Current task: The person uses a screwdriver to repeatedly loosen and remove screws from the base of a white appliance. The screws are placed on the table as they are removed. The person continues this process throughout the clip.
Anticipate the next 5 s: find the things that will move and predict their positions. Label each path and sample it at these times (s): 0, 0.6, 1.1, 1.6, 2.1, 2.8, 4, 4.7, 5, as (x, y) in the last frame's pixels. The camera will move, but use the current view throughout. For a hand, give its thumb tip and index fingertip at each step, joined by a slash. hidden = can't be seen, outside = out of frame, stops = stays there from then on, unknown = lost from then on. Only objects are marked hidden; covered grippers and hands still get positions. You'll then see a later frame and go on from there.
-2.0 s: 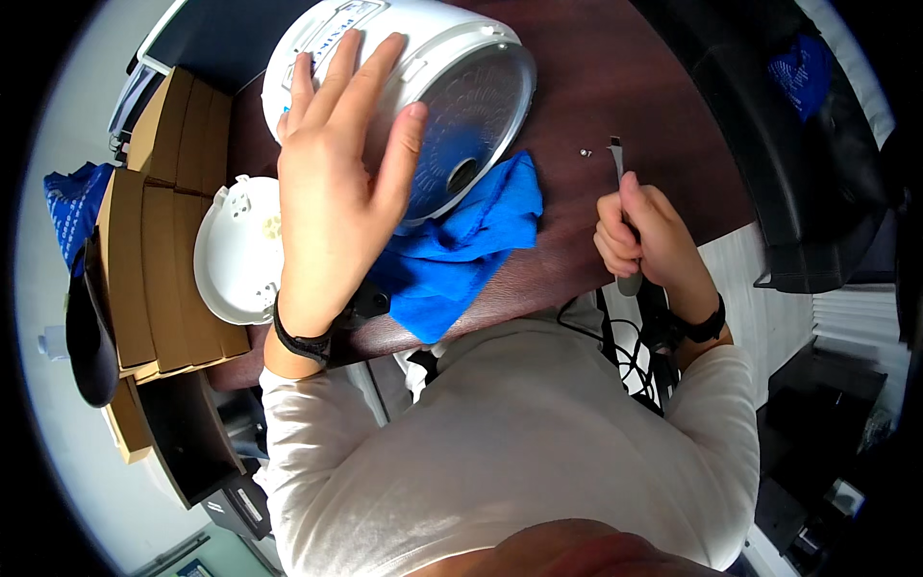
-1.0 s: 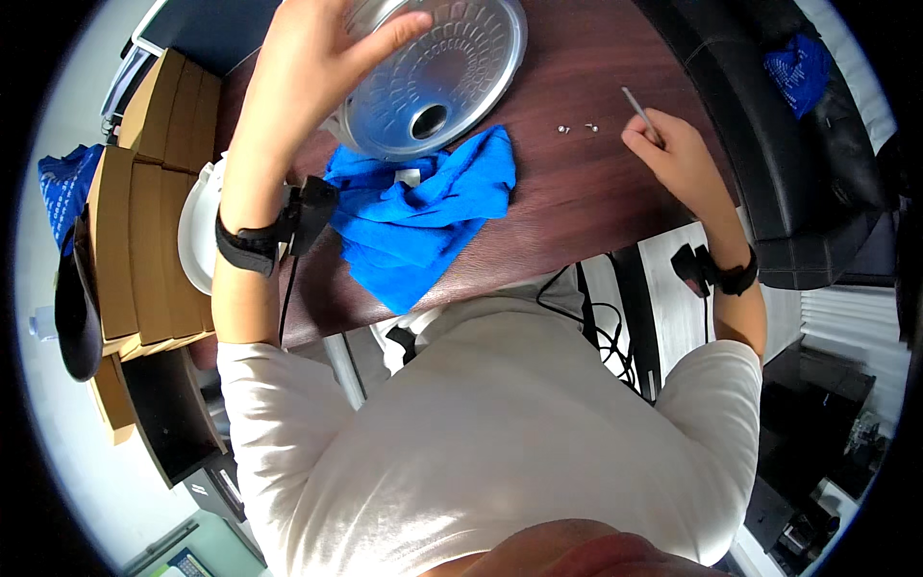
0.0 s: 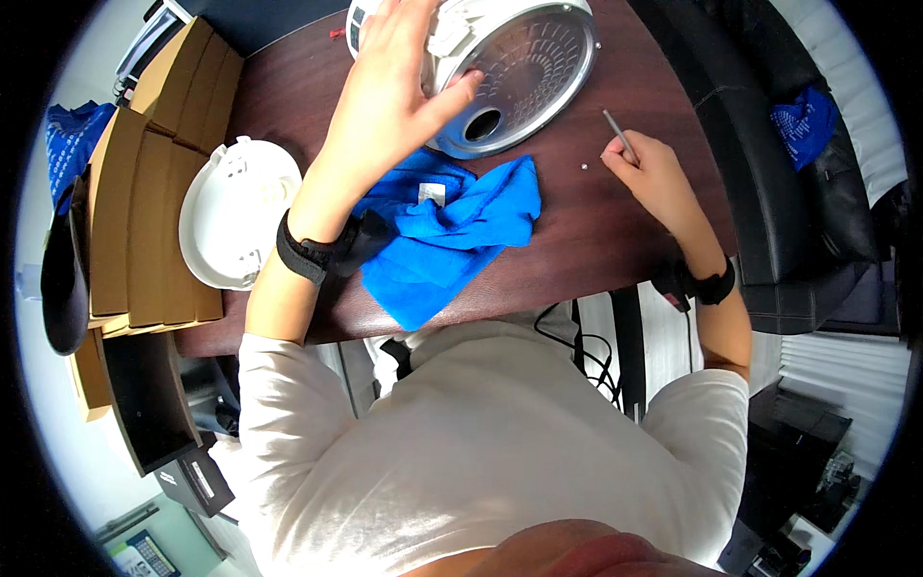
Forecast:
white rice cooker: (470, 61) (496, 33) (489, 29) (485, 30) (486, 27) (487, 26) hidden (485, 28) (487, 26)
gray-handled flathead screwdriver: (633, 156) (598, 65) (589, 70) (586, 69) (591, 71) (609, 74) (611, 62) (608, 61) (584, 82)
left hand: (484, 79)/outside (541, 59)/outside (531, 70)/outside (517, 58)/outside (505, 38)/outside (524, 59)/outside unknown
right hand: (606, 153)/(614, 156) (552, 42)/(567, 45) (548, 48)/(570, 44) (549, 47)/(568, 42) (546, 60)/(565, 48) (560, 62)/(562, 48) (550, 51)/(548, 60) (544, 47)/(554, 81) (555, 35)/(538, 82)

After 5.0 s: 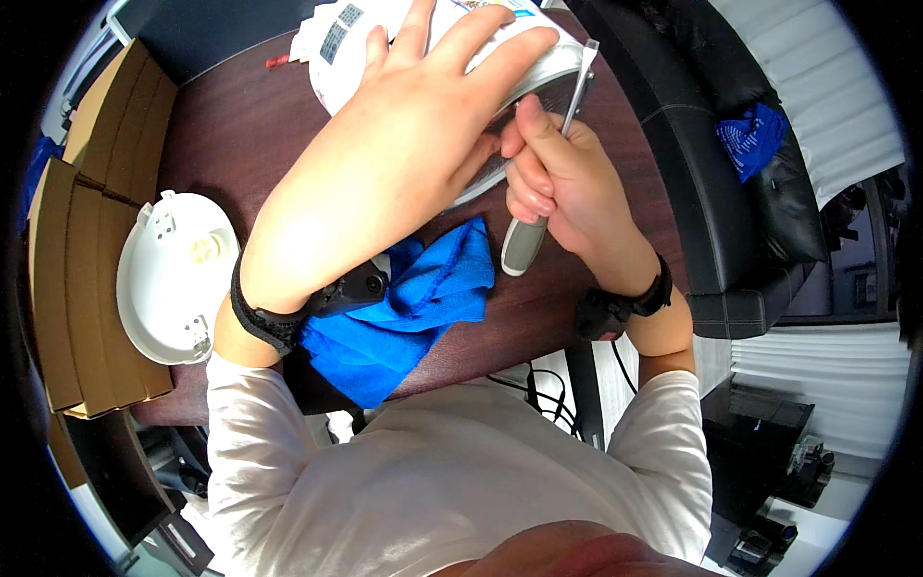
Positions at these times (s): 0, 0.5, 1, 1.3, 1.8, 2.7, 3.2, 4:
gray-handled flathead screwdriver: (555, 156) (595, 141) (592, 146) (571, 154) (572, 145) (573, 159) (570, 156) (568, 146)
left hand: (478, 99)/(559, 33) (477, 116)/(563, 41) (474, 117)/(559, 38) (479, 118)/(571, 42) (476, 119)/(571, 44) (490, 118)/(569, 47) (479, 116)/(557, 46) (500, 128)/(595, 53)
right hand: (528, 97)/(501, 151) (533, 121)/(545, 109) (528, 112)/(525, 121) (516, 124)/(531, 118) (522, 125)/(544, 117) (520, 127)/(539, 113) (514, 127)/(546, 123) (517, 104)/(505, 142)

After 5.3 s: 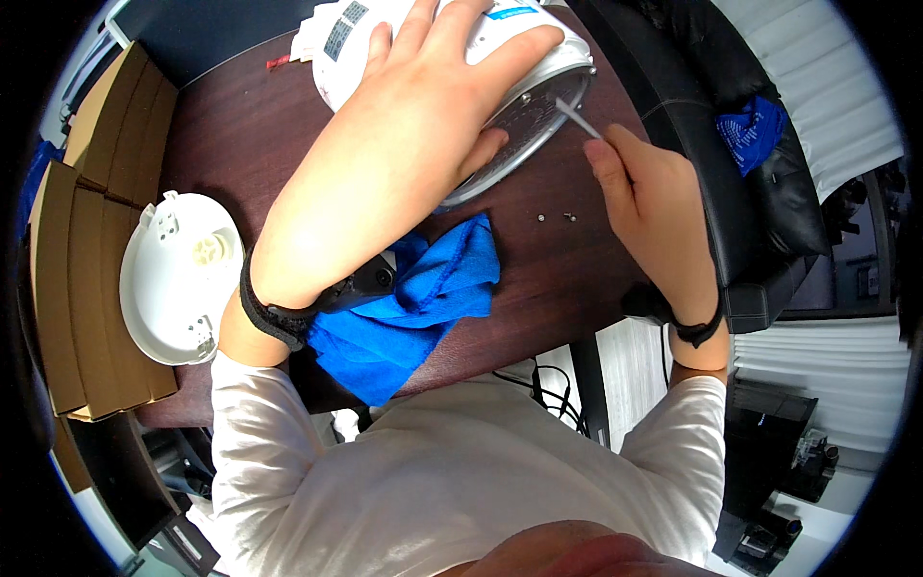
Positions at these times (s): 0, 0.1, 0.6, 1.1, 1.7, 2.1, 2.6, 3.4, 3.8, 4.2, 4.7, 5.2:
gray-handled flathead screwdriver: (623, 156) (624, 159) (629, 167) (633, 170) (630, 172) (625, 172) (623, 171) (569, 210) (610, 173) (606, 168) (561, 213) (596, 185)
left hand: (476, 109)/(559, 37) (475, 110)/(557, 37) (474, 96)/(553, 35) (489, 119)/(575, 42) (495, 112)/(576, 32) (496, 114)/(541, 16) (503, 108)/(540, 19) (503, 108)/(539, 11) (499, 110)/(534, 8) (501, 113)/(538, 10) (504, 108)/(538, 8) (516, 110)/(543, 12)
right hand: (581, 146)/(599, 158) (585, 149)/(607, 166) (585, 151)/(620, 175) (586, 166)/(621, 176) (584, 157)/(614, 185) (584, 155)/(614, 185) (584, 153)/(614, 183) (553, 161)/(559, 227) (574, 155)/(593, 182) (567, 153)/(598, 179) (545, 154)/(557, 223) (567, 160)/(572, 197)

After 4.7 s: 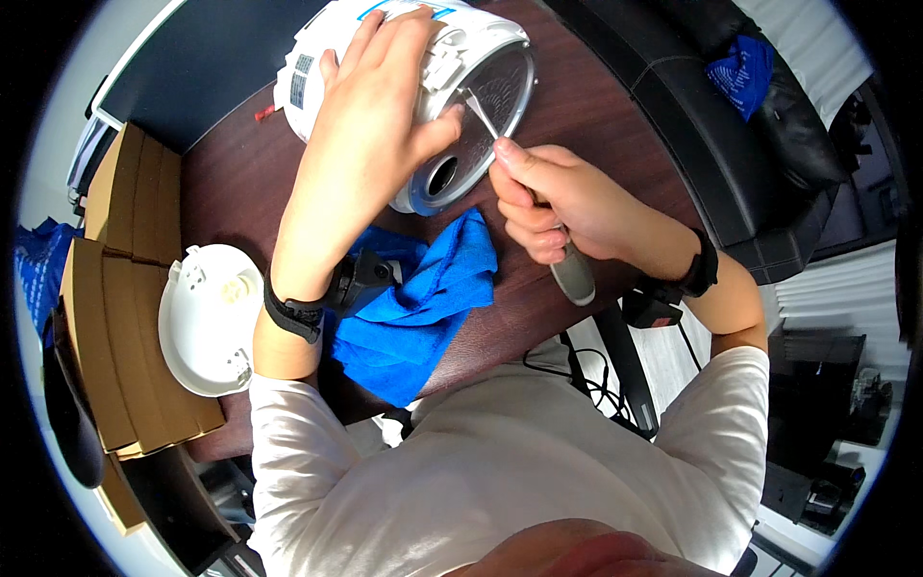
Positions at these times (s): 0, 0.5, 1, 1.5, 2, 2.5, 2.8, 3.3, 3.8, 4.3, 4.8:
gray-handled flathead screwdriver: (528, 190) (560, 156) (561, 149) (530, 193) (561, 148) (532, 180) (550, 161) (563, 136) (527, 186) (559, 139) (523, 175)
right hand: (498, 140)/(527, 202) (523, 140)/(544, 174) (519, 139)/(552, 161) (497, 139)/(537, 206) (520, 138)/(553, 162) (501, 135)/(540, 195) (513, 140)/(536, 183) (516, 130)/(550, 153) (501, 135)/(530, 199) (513, 132)/(548, 153) (494, 133)/(529, 190)

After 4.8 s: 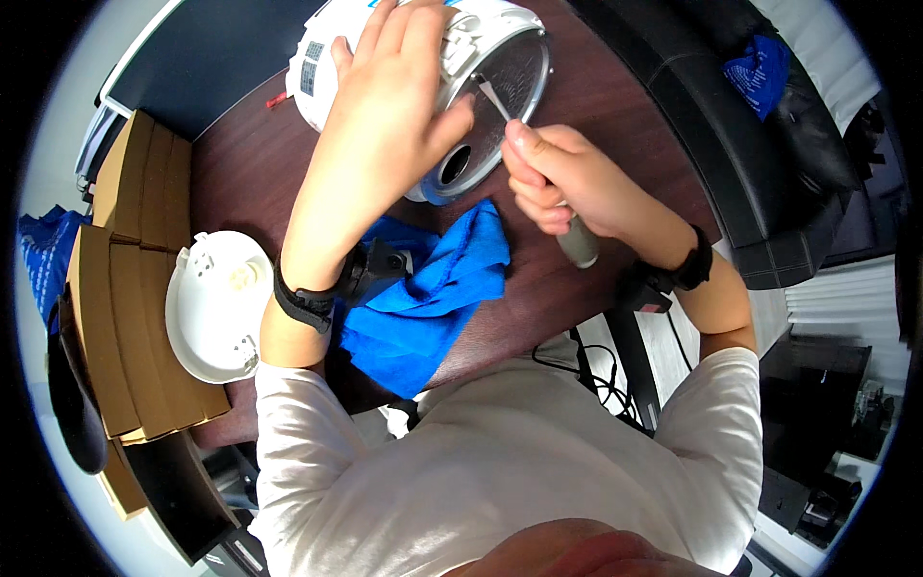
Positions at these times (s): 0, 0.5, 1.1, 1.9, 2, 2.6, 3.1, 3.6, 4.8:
gray-handled flathead screwdriver: (538, 166) (579, 115) (592, 93) (581, 116) (578, 114) (541, 168) (574, 120) (532, 176) (570, 113)
right hand: (509, 122)/(543, 182) (533, 107)/(564, 125) (530, 96)/(578, 106) (533, 108)/(576, 132) (528, 109)/(572, 131) (510, 115)/(549, 187) (522, 111)/(563, 133) (507, 113)/(536, 186) (517, 115)/(559, 141)

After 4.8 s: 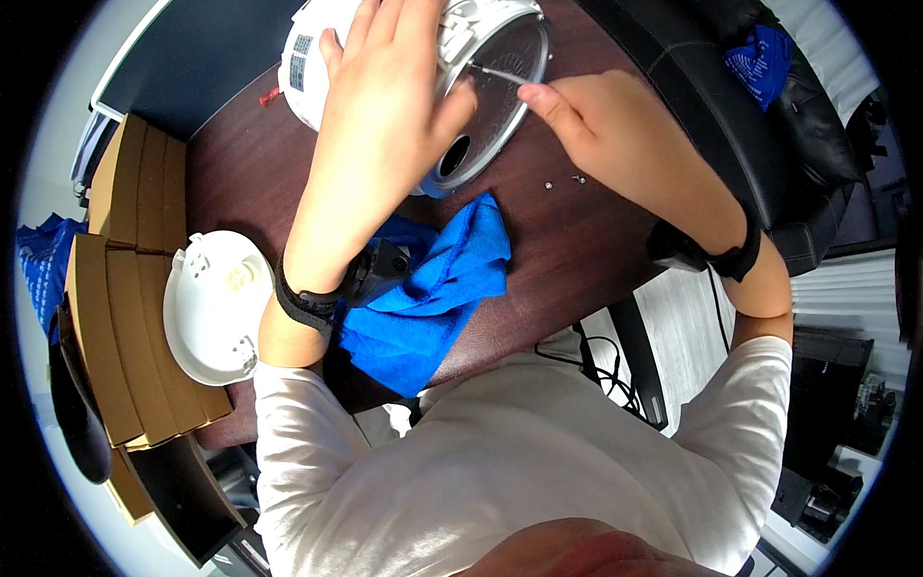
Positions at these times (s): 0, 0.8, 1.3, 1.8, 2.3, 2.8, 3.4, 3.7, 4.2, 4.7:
gray-handled flathead screwdriver: (573, 104) (575, 108) (552, 153) (573, 113) (594, 93) (585, 98) (607, 74) (589, 76) (582, 90) (574, 113)
right hand: (517, 105)/(561, 133) (525, 99)/(571, 129) (513, 94)/(570, 160) (524, 106)/(564, 128) (526, 96)/(582, 105) (516, 99)/(569, 112) (531, 84)/(592, 85) (529, 90)/(578, 90) (514, 87)/(591, 102) (512, 85)/(583, 139)

